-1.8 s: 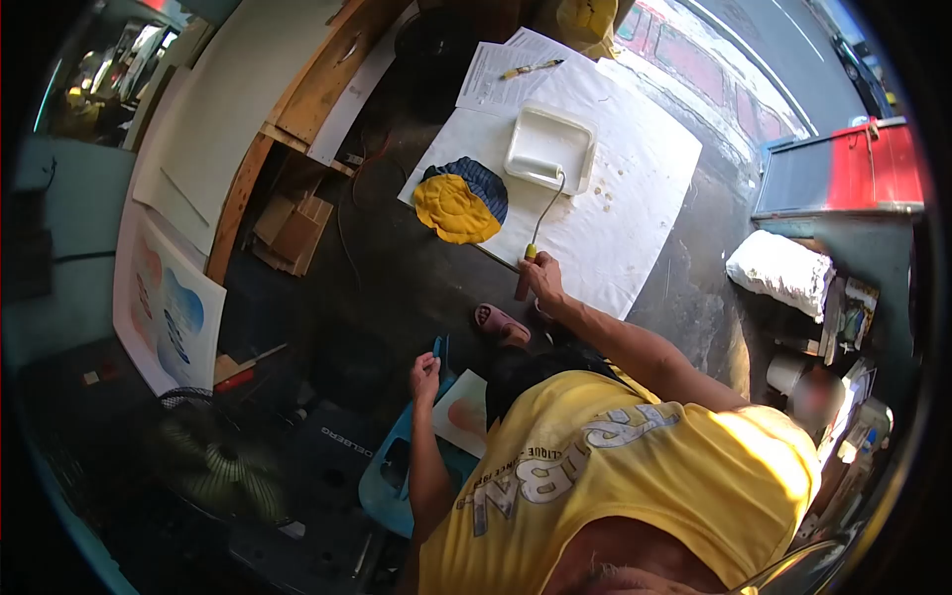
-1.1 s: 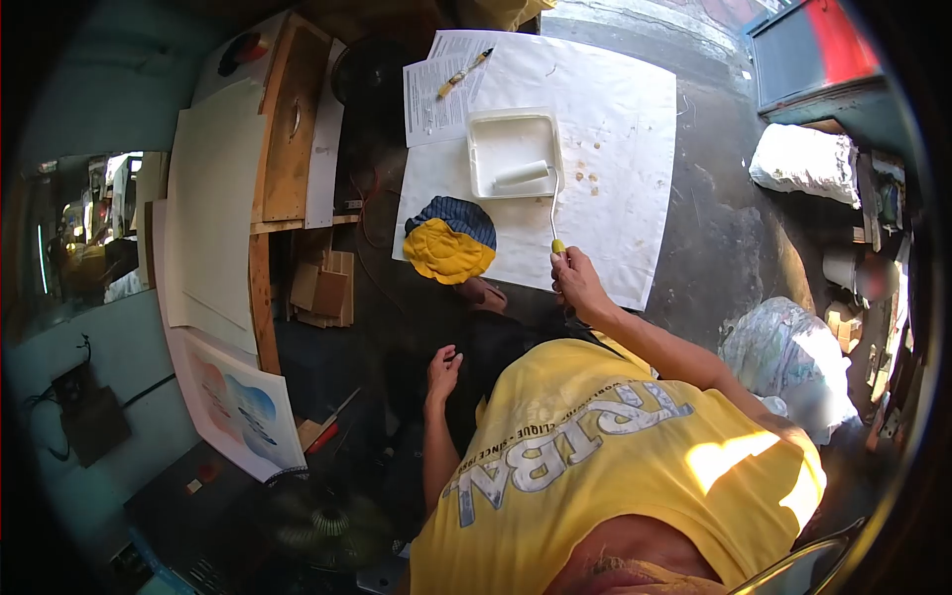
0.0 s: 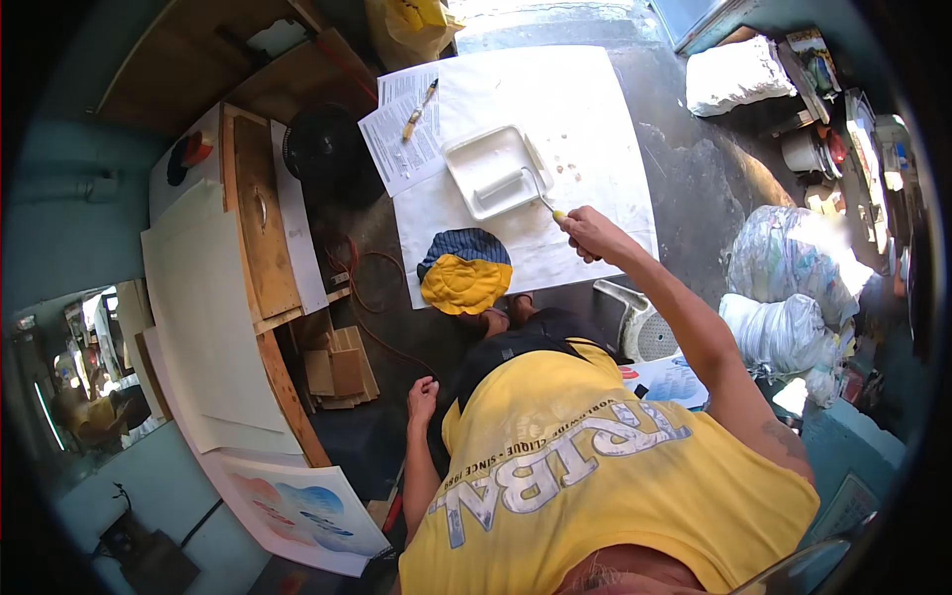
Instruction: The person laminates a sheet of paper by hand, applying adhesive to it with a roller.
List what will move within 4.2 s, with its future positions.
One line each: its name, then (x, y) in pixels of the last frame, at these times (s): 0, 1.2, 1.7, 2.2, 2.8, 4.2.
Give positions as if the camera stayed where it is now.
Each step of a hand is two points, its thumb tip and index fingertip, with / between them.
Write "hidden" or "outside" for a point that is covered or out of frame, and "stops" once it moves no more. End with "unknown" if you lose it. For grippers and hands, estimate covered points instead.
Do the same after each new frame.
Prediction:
small paint roller with yellow-green handle: (541, 198) (551, 191) (552, 200) (551, 196) (550, 210) (552, 215)
left hand: (436, 382)/(430, 376) (453, 325)/(444, 314) (460, 325)/(455, 313) (498, 229)/(502, 230) (486, 217)/(496, 219) (483, 218)/(499, 216)
right hand: (558, 218)/(571, 240) (578, 223)/(587, 239) (579, 228)/(588, 244) (570, 240)/(578, 248) (579, 251)/(591, 260) (580, 252)/(587, 278)

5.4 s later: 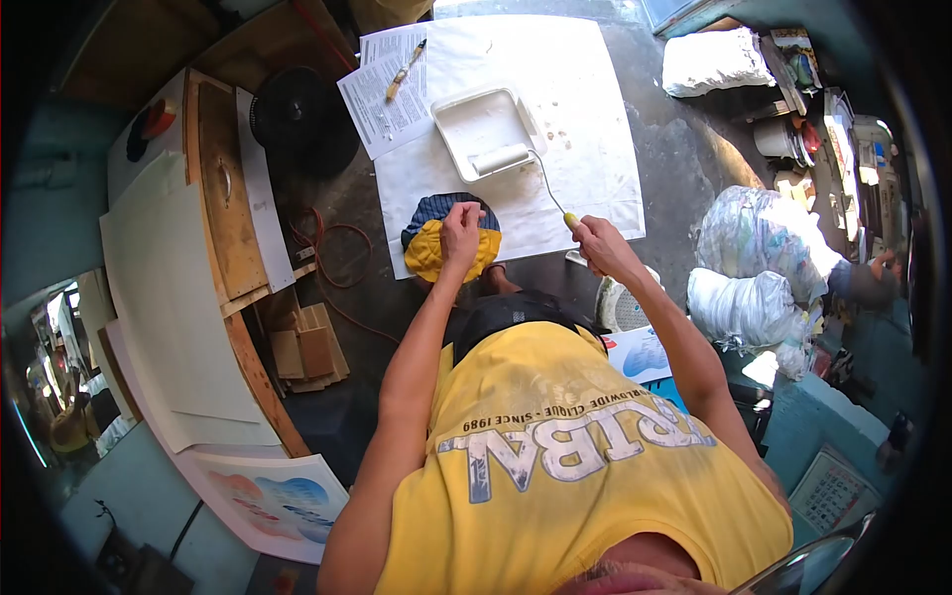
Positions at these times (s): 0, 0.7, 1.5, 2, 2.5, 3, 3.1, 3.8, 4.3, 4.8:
small paint roller with yellow-green handle: (546, 183) (537, 168) (544, 164) (537, 168) (544, 155) (530, 163) (524, 161) (175, 302) (168, 304) (194, 297)
left hand: (476, 205)/(477, 206) (474, 237)/(468, 233) (434, 268)/(433, 260) (425, 288)/(422, 276) (415, 319)/(402, 309) (376, 349)/(365, 345) (361, 358)/(351, 355) (210, 407)/(195, 409) (213, 402)/(199, 402) (214, 400)/(198, 401)
right hand: (574, 219)/(579, 246) (559, 192)/(573, 220) (589, 207)/(588, 221) (589, 189)/(569, 219) (583, 188)/(581, 213) (576, 191)/(569, 220) (571, 192)/(566, 221) (199, 311)/(205, 301) (176, 304)/(184, 296) (204, 306)/(206, 299)

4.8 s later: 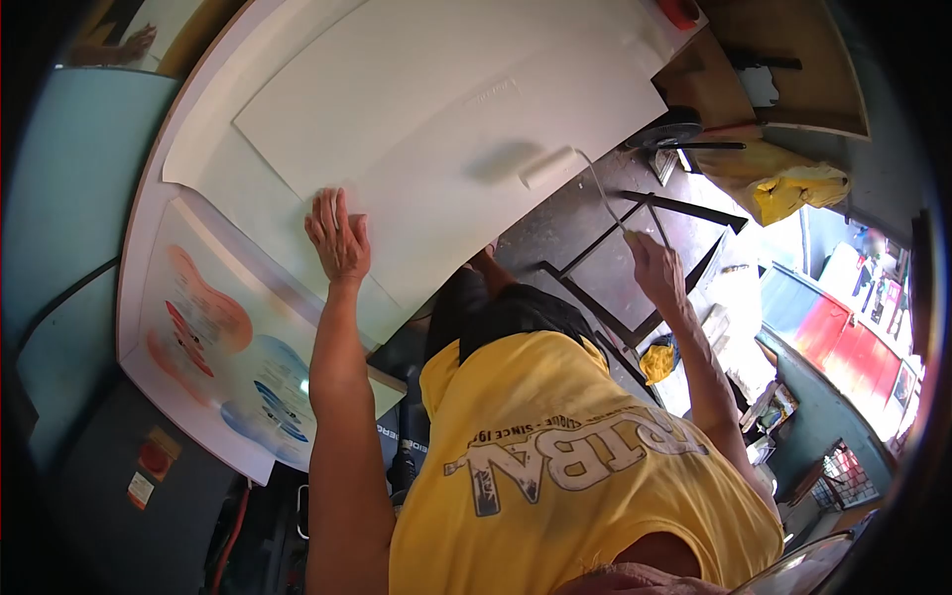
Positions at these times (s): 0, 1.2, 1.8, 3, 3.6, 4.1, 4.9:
small paint roller with yellow-green handle: (599, 184) (563, 178) (567, 80) (595, 61) (673, 159) (615, 45) (672, 46)
left hand: (362, 217)/(338, 189) (377, 214)/(349, 189) (384, 187)/(366, 159) (385, 186)/(365, 156) (386, 185)/(366, 156) (385, 185)/(363, 155) (635, 154)/(651, 113)
right hand: (630, 240)/(632, 234) (601, 231)/(604, 228) (610, 119)/(608, 121) (634, 98)/(633, 98) (705, 212)/(701, 204) (652, 80)/(650, 80) (707, 99)/(702, 96)

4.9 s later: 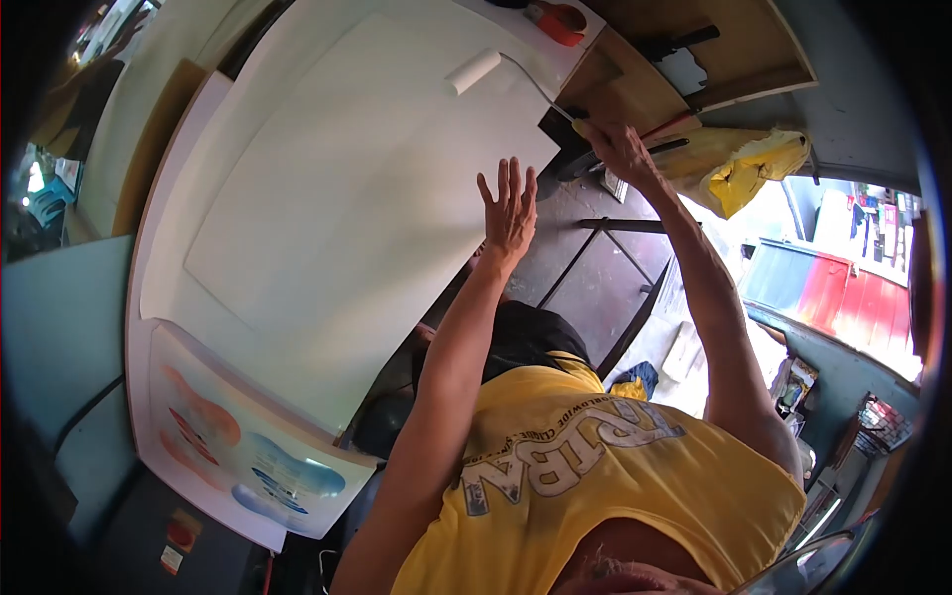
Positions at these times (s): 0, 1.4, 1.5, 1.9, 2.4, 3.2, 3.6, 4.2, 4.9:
small paint roller with yellow-green handle: (534, 85) (472, 91) (465, 89) (516, 120) (490, 80) (571, 130) (523, 84) (508, 81) (574, 124)
left hand: (532, 212)/(532, 167) (342, 262)/(313, 247) (310, 239)/(286, 223) (291, 230)/(275, 214) (293, 229)/(274, 213) (294, 226)/(273, 207) (304, 232)/(281, 213) (303, 232)/(281, 212) (294, 222)/(275, 201)
right hand: (587, 130)/(585, 127) (519, 108)/(522, 110) (509, 105)/(514, 108) (565, 147)/(568, 143) (543, 103)/(547, 103) (616, 154)/(615, 150) (578, 113)/(578, 110) (549, 99)/(553, 101) (615, 163)/(616, 155)

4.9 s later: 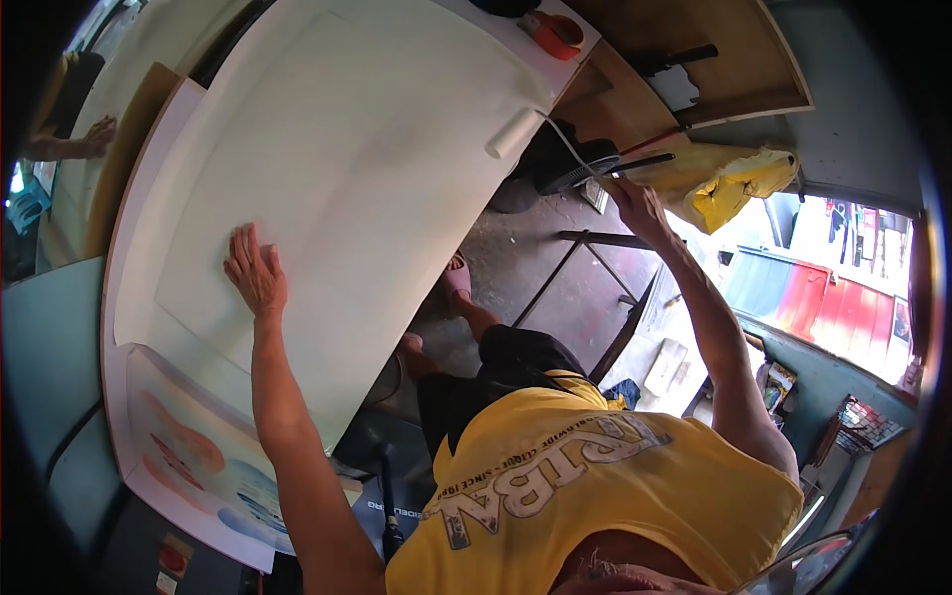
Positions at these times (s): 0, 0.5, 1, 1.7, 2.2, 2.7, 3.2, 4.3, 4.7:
small paint roller with yellow-green handle: (568, 146) (493, 100) (468, 92) (564, 165) (528, 144) (506, 163) (474, 164) (364, 222) (487, 291)
left hand: (271, 246)/(250, 223) (269, 255)/(248, 234) (271, 256)/(249, 235) (270, 255)/(248, 234) (272, 256)/(250, 235) (271, 258)/(250, 235) (273, 257)/(250, 235) (260, 262)/(238, 246) (260, 256)/(241, 239)
right hand: (609, 189)/(609, 180) (536, 128)/(536, 127) (508, 114)/(514, 117) (606, 198)/(606, 194) (573, 179)/(572, 171) (559, 201)/(557, 194) (528, 204)/(525, 195) (408, 248)/(415, 242) (528, 331)/(527, 321)

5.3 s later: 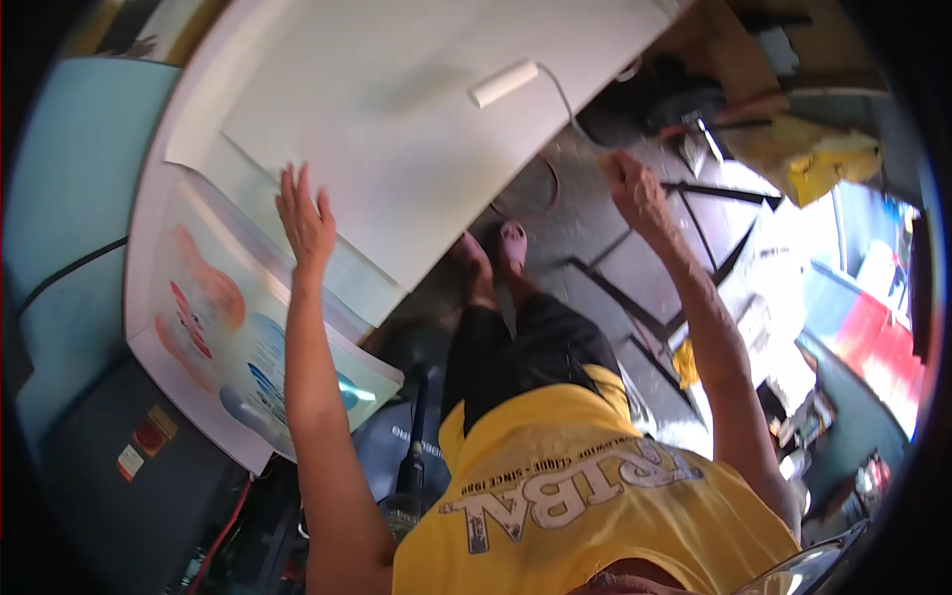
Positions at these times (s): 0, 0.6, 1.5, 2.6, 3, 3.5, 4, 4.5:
small paint roller with yellow-green handle: (567, 104) (463, 85) (583, 168) (564, 228) (399, 170) (427, 195) (455, 244) (368, 192)
left hand: (324, 189)/(306, 164) (327, 206)/(301, 182) (329, 205)/(300, 182) (316, 207)/(298, 185) (295, 200)/(285, 179) (293, 202)/(288, 180) (290, 202)/(281, 177) (284, 207)/(273, 181)
right hand: (611, 160)/(609, 159) (513, 122)/(525, 126) (623, 228)/(626, 225) (603, 271)/(611, 266) (450, 213)/(465, 208) (465, 244)/(480, 238) (494, 305)/(509, 301) (402, 231)/(423, 228)

